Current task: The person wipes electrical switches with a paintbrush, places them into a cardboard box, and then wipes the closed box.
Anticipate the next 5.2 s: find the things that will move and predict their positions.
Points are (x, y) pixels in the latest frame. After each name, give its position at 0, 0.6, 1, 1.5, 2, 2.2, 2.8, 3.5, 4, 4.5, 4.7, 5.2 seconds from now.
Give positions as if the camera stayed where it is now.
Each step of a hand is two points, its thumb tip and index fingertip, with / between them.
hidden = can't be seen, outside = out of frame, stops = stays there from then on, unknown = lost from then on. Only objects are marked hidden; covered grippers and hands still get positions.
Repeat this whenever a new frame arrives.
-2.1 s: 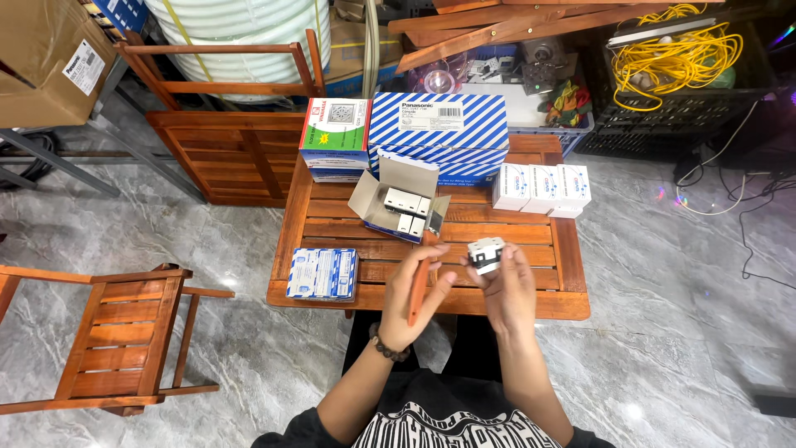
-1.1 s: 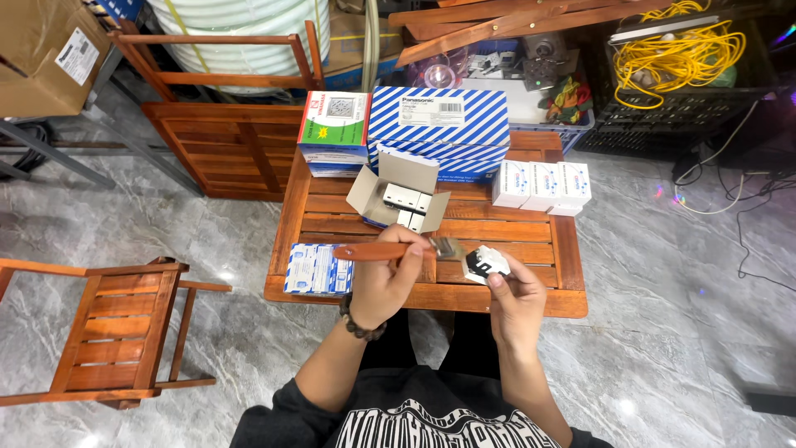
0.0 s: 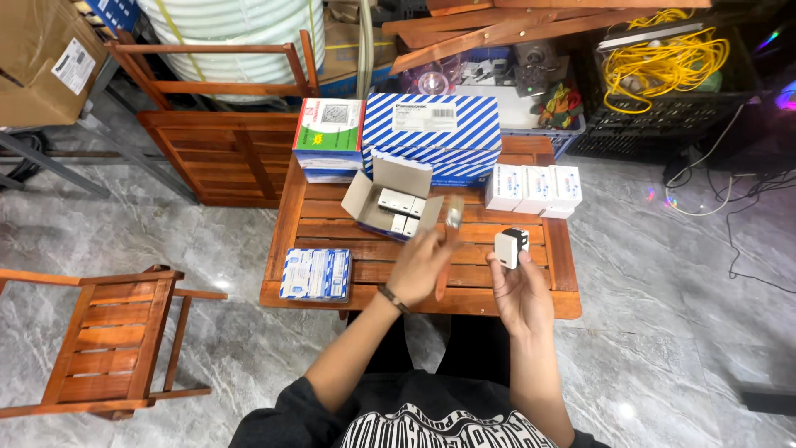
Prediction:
white and black electrical switch: (510, 246) (509, 249) (479, 265) (482, 271) (479, 268) (478, 268) (483, 278) (484, 270) (485, 278) (478, 270) (472, 257) (382, 205)
left hand: (448, 250)/(455, 247) (450, 272)/(461, 257) (493, 286)/(487, 233) (487, 284)/(487, 248) (483, 282)/(483, 244) (483, 284)/(483, 246) (484, 284)/(492, 255) (487, 286)/(490, 250) (482, 285)/(491, 255) (479, 285)/(484, 247) (471, 271)/(469, 238) (385, 217)/(375, 209)
right hand: (524, 253)/(510, 246) (521, 254)/(506, 255) (493, 264)/(474, 259) (488, 259)/(472, 234) (485, 293)/(485, 225) (457, 286)/(467, 238) (494, 258)/(493, 215) (468, 284)/(490, 223) (498, 254)/(491, 219) (467, 282)/(486, 225) (463, 265)/(491, 216) (472, 269)/(484, 226)

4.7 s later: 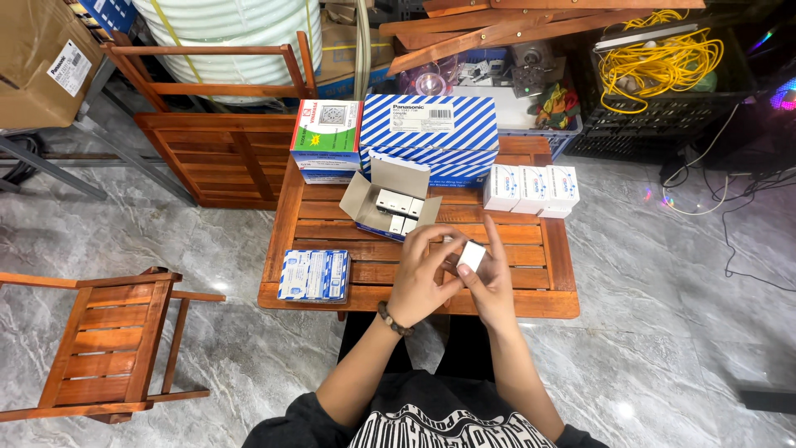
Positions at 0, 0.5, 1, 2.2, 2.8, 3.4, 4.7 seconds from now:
white and black electrical switch: (469, 256) (378, 205) (384, 216) (397, 219) (397, 219) (397, 219) hidden
small blue and white cardboard switch box: (392, 207) (392, 207) (392, 207) (395, 204) (410, 213) (437, 236) (435, 237)
left hand: (468, 271)/(466, 238) (382, 217)/(372, 209) (384, 226)/(372, 220) (356, 201)/(334, 192) (369, 215)/(368, 222) (397, 249)/(397, 264) (426, 254)/(435, 246)
right hand: (460, 265)/(487, 216) (469, 268)/(481, 225) (487, 270)/(493, 241) (424, 218)/(425, 211) (445, 225)/(444, 223) (477, 242)/(476, 239) (417, 279)/(429, 247)

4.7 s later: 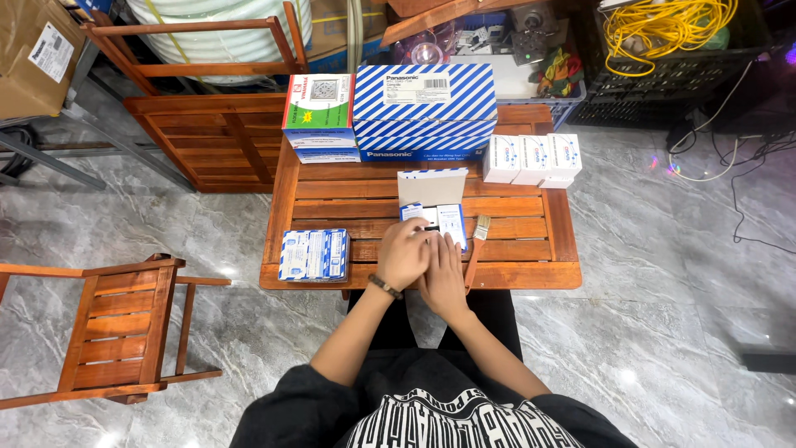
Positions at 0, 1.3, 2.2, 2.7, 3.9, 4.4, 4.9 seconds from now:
paintbrush with orange wooden handle: (475, 253) (435, 221) (445, 216) (444, 234) hidden (384, 211) (379, 216)
left hand: (424, 242)/(434, 234) (452, 229)/(446, 211) (454, 213)/(449, 217) (451, 233)/(442, 243) (423, 220)/(417, 223) (396, 225)/(392, 209) (385, 253)/(388, 222)
right hand: (417, 268)/(427, 235) (404, 289)/(414, 252) (402, 294)/(414, 252) (403, 295)/(414, 254) (427, 276)/(422, 249) (475, 218)/(470, 207) (475, 214)/(472, 204)

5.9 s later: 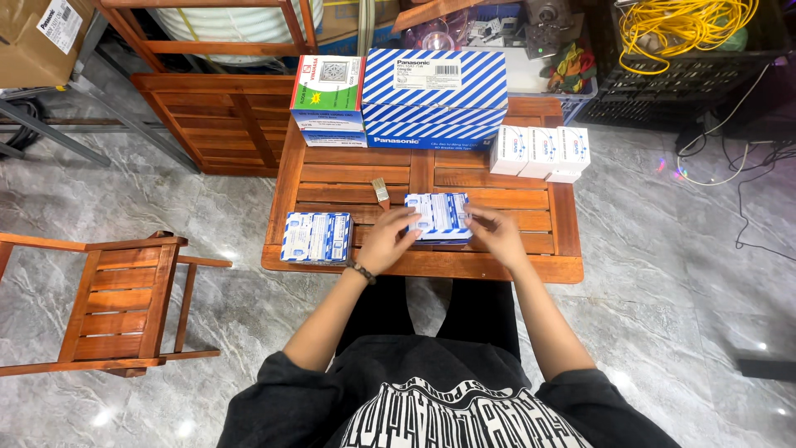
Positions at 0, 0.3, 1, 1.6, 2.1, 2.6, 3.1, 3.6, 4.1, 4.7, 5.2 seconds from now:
paintbrush with orange wooden handle: (384, 202) (384, 202) (384, 205) (391, 207) (432, 209) (452, 226) (442, 197) (427, 203) (413, 221) (396, 218) (448, 276)
left hand: (419, 232)/(423, 215) (414, 237)/(422, 226) (391, 226)/(392, 211) (399, 209)/(405, 205) (444, 205)/(437, 209) (465, 223)/(457, 235) (451, 194)/(453, 199) (439, 205)/(435, 210) (428, 226)/(414, 233) (406, 219)/(403, 214) (455, 276)/(462, 269)
right hand: (464, 222)/(462, 207) (460, 239)/(456, 227) (454, 247)/(457, 240) (457, 247)/(463, 239) (460, 247)/(467, 241) (462, 250)/(484, 225) (463, 248)/(473, 228) (462, 249)/(473, 229) (461, 250)/(472, 231) (462, 251)/(471, 232) (472, 237)/(468, 228)

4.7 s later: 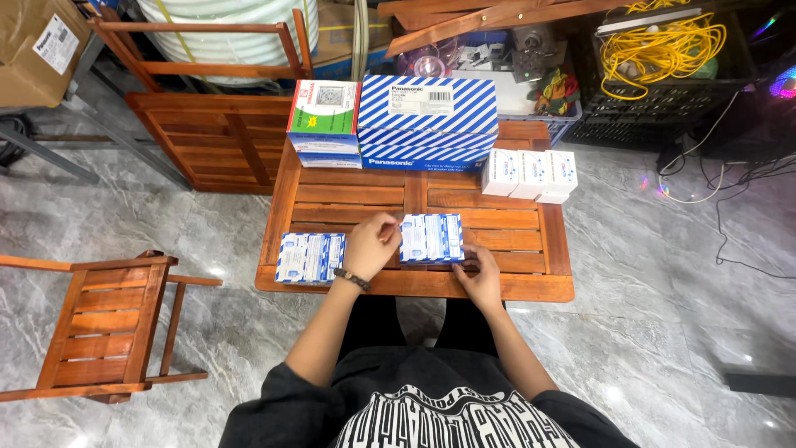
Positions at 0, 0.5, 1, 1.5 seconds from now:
paintbrush with orange wooden handle: (389, 231) (442, 289) (438, 295) (423, 291)
left hand: (399, 232)/(396, 227) (448, 289)/(455, 282) (442, 303)/(447, 292) (427, 302)/(433, 295)
right hand: (454, 264)/(464, 246) (465, 250)/(460, 241) stops

